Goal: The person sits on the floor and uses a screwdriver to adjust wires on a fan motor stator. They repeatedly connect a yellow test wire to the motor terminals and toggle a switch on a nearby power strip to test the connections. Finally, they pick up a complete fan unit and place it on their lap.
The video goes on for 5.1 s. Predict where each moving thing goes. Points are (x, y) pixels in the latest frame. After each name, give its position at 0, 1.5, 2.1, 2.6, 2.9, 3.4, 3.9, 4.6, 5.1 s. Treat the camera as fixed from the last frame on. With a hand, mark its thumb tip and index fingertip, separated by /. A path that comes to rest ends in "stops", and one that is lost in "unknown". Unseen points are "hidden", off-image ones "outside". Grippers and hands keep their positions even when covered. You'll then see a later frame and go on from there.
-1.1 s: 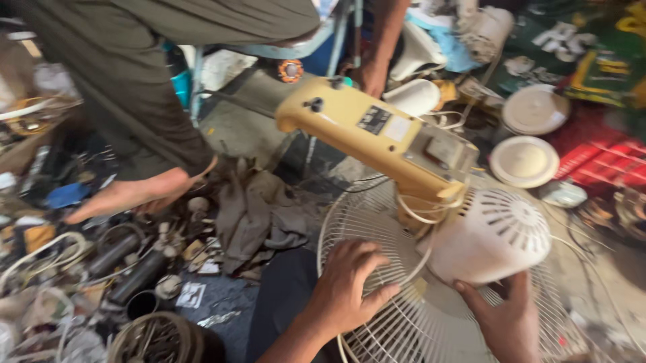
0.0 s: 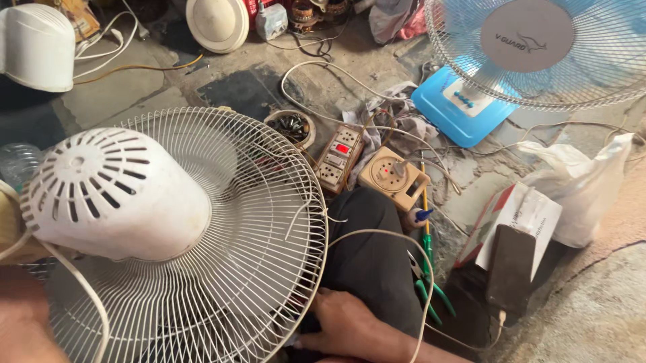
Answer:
white wall fan with yellow base: hidden (157, 224) (155, 224) (151, 222) (147, 225) (151, 227) (154, 220) (144, 223) (145, 223)
right hand: (301, 343)/(300, 303) (338, 166)/(348, 161) (335, 170)/(330, 152) (334, 170)/(343, 153) (331, 170)/(337, 160) (322, 179)/(325, 165) (314, 171)/(319, 163) (308, 168)/(312, 164) (308, 170)/(313, 162)

